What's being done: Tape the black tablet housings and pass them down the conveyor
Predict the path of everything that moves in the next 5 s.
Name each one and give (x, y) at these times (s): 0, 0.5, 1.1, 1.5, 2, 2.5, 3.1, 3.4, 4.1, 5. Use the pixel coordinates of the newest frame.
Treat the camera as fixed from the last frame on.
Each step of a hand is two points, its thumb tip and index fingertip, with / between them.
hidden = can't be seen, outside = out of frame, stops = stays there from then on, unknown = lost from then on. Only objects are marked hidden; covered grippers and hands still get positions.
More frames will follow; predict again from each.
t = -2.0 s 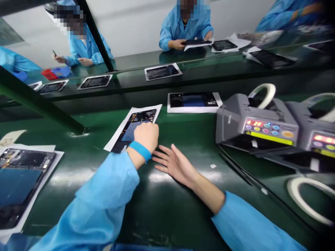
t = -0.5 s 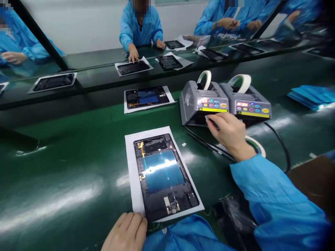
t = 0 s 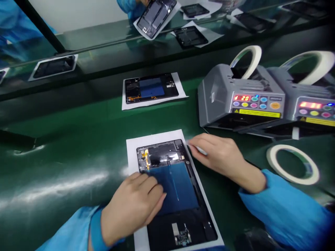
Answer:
small white tape strip: (201, 150) (186, 146) (190, 150) (187, 154) (183, 160) (186, 142) (183, 144) (182, 144) (180, 146) (183, 145)
left hand: (164, 194)/(160, 196) (183, 159)/(183, 158) (180, 163)/(183, 154) (179, 163)/(180, 153) (179, 164)/(180, 159) (177, 162)/(181, 154) stops
right hand: (196, 148)/(192, 148) (190, 152)/(185, 148) (191, 157)/(183, 149) (190, 160)/(184, 151) (189, 165)/(183, 156) (190, 148)/(186, 143) (189, 149)/(186, 145) stops

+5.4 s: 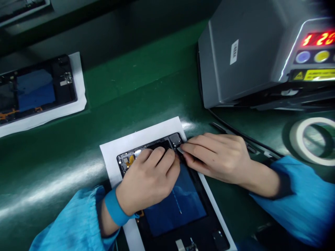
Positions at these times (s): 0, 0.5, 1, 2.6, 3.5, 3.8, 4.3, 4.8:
black tablet housing on white paper: (33, 89) (33, 89) (33, 89) (33, 89) (33, 89) (33, 89) outside outside
small white tape strip: (180, 150) (179, 150) (179, 149) (182, 169) hidden hidden hidden hidden
small white tape strip: hidden hidden hidden (221, 162) (140, 156) (137, 156) (135, 161) (135, 161)
left hand: (175, 169)/(178, 158) (175, 169)/(177, 158) (175, 169)/(177, 158) (123, 194)/(121, 174) (129, 194)/(128, 172) (129, 198)/(127, 173) (6, 135)/outside outside
right hand: (186, 150)/(182, 148) (185, 150)/(183, 148) (184, 149)/(182, 147) (237, 190)/(233, 189) (133, 163)/(131, 160) (133, 166)/(131, 163) (150, 191)/(134, 188) (148, 195)/(135, 191)

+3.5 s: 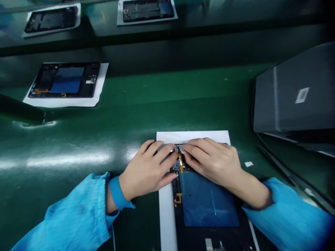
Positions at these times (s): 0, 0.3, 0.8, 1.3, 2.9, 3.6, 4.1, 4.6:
black tablet housing on white paper: (66, 80) (66, 80) (54, 84) (59, 87) (214, 200) stops
small white tape strip: (181, 149) (178, 149) (174, 153) (174, 153) hidden hidden hidden hidden
left hand: (176, 175)/(178, 156) (177, 177)/(178, 156) (93, 95)/(84, 87) (94, 89)/(85, 82) (166, 187)/(161, 176) (162, 169)/(161, 176) (162, 167)/(164, 171) (166, 163)/(164, 170)
right hand: (186, 150)/(184, 148) (186, 152)/(182, 150) (205, 175)/(187, 170) (197, 180)/(183, 173) (267, 215)/(257, 196) (312, 148)/outside unknown

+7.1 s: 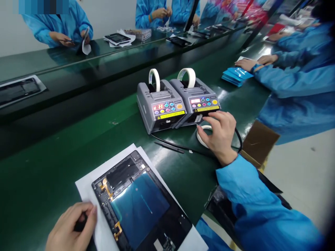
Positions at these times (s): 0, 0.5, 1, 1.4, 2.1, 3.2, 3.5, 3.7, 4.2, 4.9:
small white tape strip: (199, 119) (200, 120) (174, 145) (147, 171) (146, 179) stops
left hand: (96, 210)/(93, 209) (95, 211)/(95, 213) (95, 216)/(97, 221) (96, 211)/(97, 208) (143, 170)/(139, 172) (142, 173)/(142, 176) stops

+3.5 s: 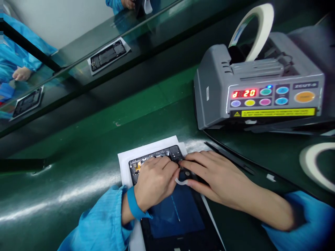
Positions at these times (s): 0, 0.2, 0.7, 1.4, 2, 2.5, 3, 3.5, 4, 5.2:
small white tape strip: (181, 182) (181, 182) (181, 181) (181, 182) (181, 180) (184, 179) (183, 177) (183, 178) (182, 179) (180, 190)
right hand: (186, 178)/(179, 165) (187, 179)/(179, 165) (187, 178)/(179, 165) (186, 179)/(179, 165) (185, 178)/(180, 164) (190, 177)/(183, 163) (190, 176)/(182, 163) (188, 177)/(182, 161) (186, 178)/(179, 160) (186, 188)/(179, 168)

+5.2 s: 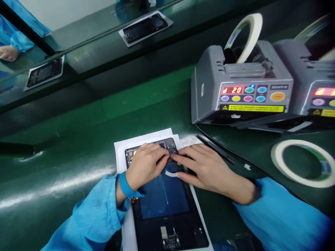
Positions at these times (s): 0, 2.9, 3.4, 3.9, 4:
small white tape strip: (171, 174) (137, 155) (138, 156) (132, 152) (132, 152)
right hand: (177, 173)/(172, 157) (137, 155)/(138, 152) (136, 158)/(141, 159) (129, 179)/(132, 174) (173, 171)/(170, 167)

